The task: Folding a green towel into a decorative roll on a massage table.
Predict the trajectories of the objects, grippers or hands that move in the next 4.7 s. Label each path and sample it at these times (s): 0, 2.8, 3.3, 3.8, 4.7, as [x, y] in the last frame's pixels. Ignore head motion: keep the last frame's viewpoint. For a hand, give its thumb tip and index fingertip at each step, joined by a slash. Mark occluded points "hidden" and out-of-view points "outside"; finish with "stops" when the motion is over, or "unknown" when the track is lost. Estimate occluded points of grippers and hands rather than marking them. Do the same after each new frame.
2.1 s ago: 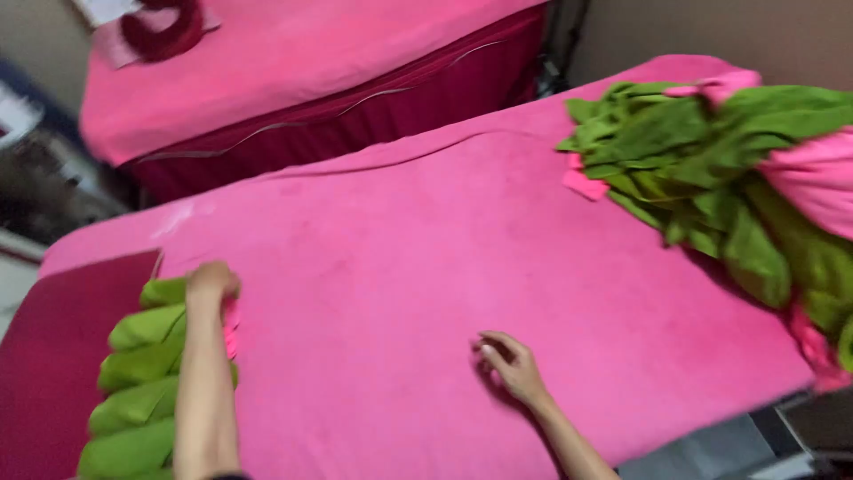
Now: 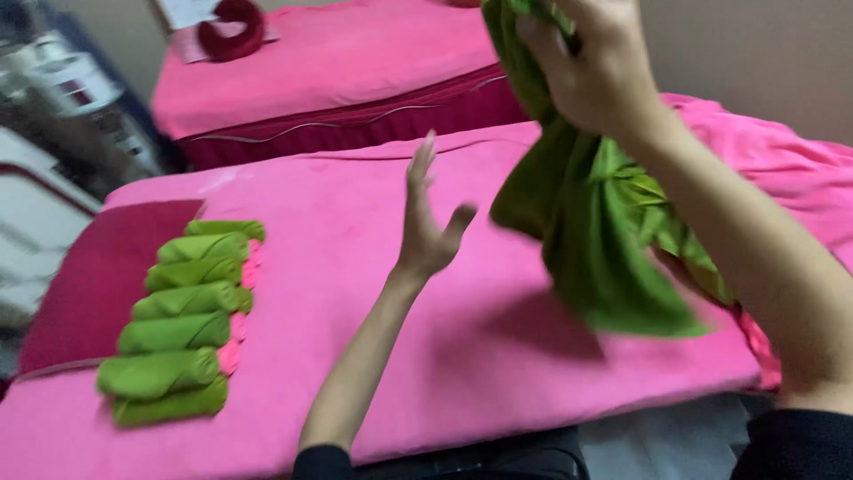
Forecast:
green towel: [586, 207] [417, 292] [412, 81] [437, 300] [434, 318]
left hand: [476, 207]/[433, 151] [308, 209]/[311, 203] [84, 61]/[129, 73] [348, 429]/[356, 424] [388, 253]/[390, 254]
right hand: [509, 38]/[503, 14] [490, 179]/[489, 179] unknown

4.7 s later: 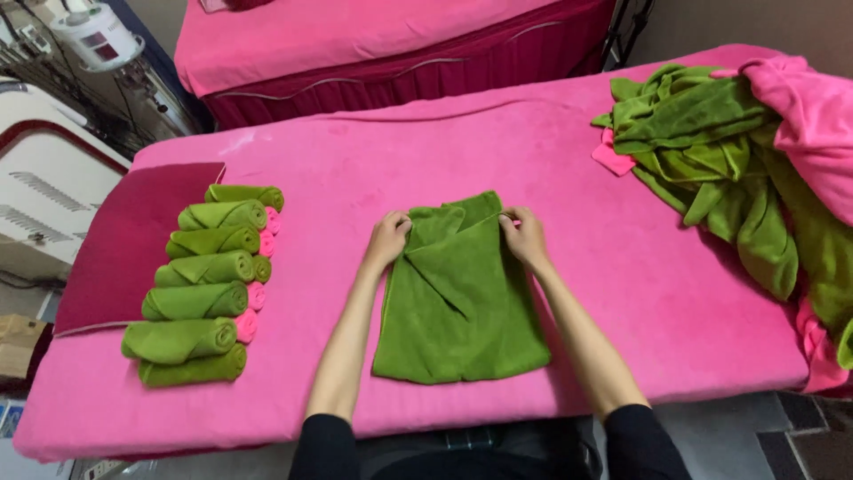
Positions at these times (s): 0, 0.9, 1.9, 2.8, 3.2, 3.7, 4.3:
left hand: [412, 223]/[414, 223] [394, 210]/[396, 209] [245, 275]/[254, 275] [375, 214]/[375, 209] [388, 222]/[394, 209] [446, 228]/[438, 217] [378, 212]/[362, 207]
right hand: [501, 217]/[501, 212] [498, 195]/[497, 187] [688, 216]/[719, 221] [520, 197]/[521, 190] [501, 200]/[500, 187] [499, 192]/[499, 186] [504, 198]/[513, 186]

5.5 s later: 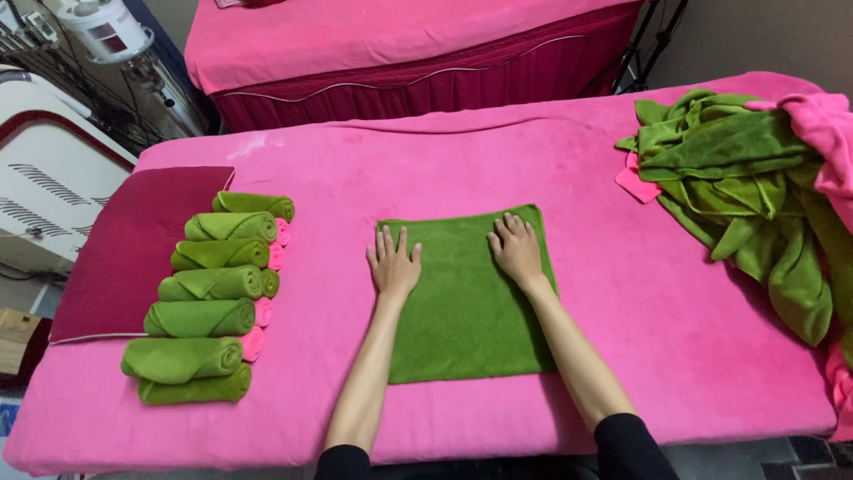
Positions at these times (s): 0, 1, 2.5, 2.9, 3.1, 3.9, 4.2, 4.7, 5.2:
green towel: [467, 296] [475, 315] stops
left hand: [421, 247]/[406, 231] [378, 391]/[388, 385] [475, 351]/[473, 321] [422, 327]/[403, 305] [448, 321]/[435, 294] [465, 274]/[462, 252] [438, 251]/[428, 233] [404, 242]/[379, 237] [407, 238]/[398, 233]
right hand: [488, 236]/[491, 222] [580, 375]/[565, 376] [495, 342]/[487, 325] [522, 316]/[525, 298] [498, 310]/[497, 292] [468, 272]/[465, 254] [495, 241]/[496, 227] [502, 240]/[500, 226] [416, 275]/[411, 277]

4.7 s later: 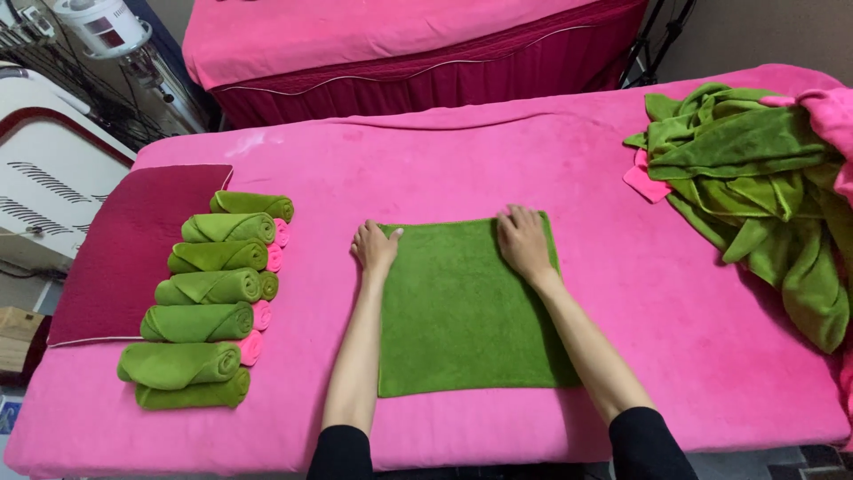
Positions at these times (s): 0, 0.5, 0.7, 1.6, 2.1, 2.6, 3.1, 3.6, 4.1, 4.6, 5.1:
left hand: [401, 230]/[377, 226] [404, 225]/[395, 221] [412, 228]/[407, 228] [421, 236]/[421, 235] [435, 263]/[443, 248] [471, 300]/[478, 287] [458, 344]/[451, 338] [450, 329]/[439, 328] [470, 300]/[458, 299] [432, 351]/[418, 328] [490, 325]/[475, 289]
right hand: [498, 227]/[496, 213] [413, 262]/[408, 264] [376, 301]/[372, 306] [421, 259]/[416, 267] [468, 222]/[462, 222] [484, 214]/[481, 209] [466, 221]/[464, 209] [457, 220]/[448, 205] [450, 228]/[442, 211] [441, 236]/[439, 219] [480, 232]/[477, 222]

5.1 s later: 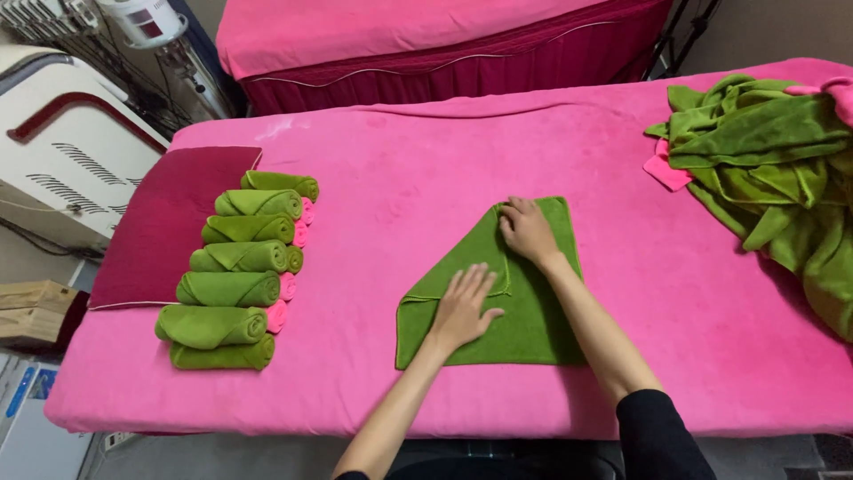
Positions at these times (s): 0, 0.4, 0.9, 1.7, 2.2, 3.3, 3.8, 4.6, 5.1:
left hand: [504, 308]/[490, 273] [505, 286]/[502, 275] [490, 296]/[478, 266] [399, 302]/[399, 298] [512, 288]/[502, 266] [416, 312]/[411, 297] [431, 294]/[428, 292] [580, 337]/[590, 309] [569, 238]/[566, 212]
right hand: [496, 219]/[493, 209] [499, 219]/[494, 207] [496, 212]/[498, 200] [480, 223]/[478, 206] [503, 217]/[494, 205] [449, 263]/[439, 247] [507, 206]/[506, 196] [607, 341]/[581, 319] [583, 321]/[567, 304]

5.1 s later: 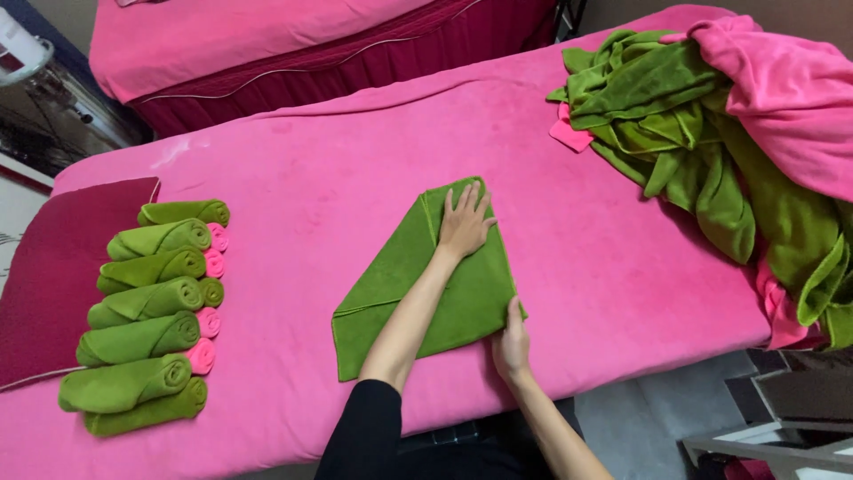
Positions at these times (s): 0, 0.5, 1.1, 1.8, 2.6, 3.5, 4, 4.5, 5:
green towel: [433, 283] [428, 278] [404, 278] [397, 279] [405, 259] [404, 258] [403, 267] stops
left hand: [496, 218]/[490, 192] [468, 256]/[468, 236] [428, 364]/[421, 327] [389, 362]/[386, 344] [380, 231]/[374, 221] [376, 232]/[368, 225] [445, 339]/[417, 306] [397, 256]/[388, 236] [421, 354]/[413, 308]
right hand: [521, 298]/[504, 283] [513, 282]/[516, 259] [480, 264]/[487, 241] [402, 234]/[421, 219] [430, 205]/[437, 197] [445, 218]/[452, 198] [403, 274]/[391, 248] [404, 265]/[398, 240] [433, 306]/[412, 270]

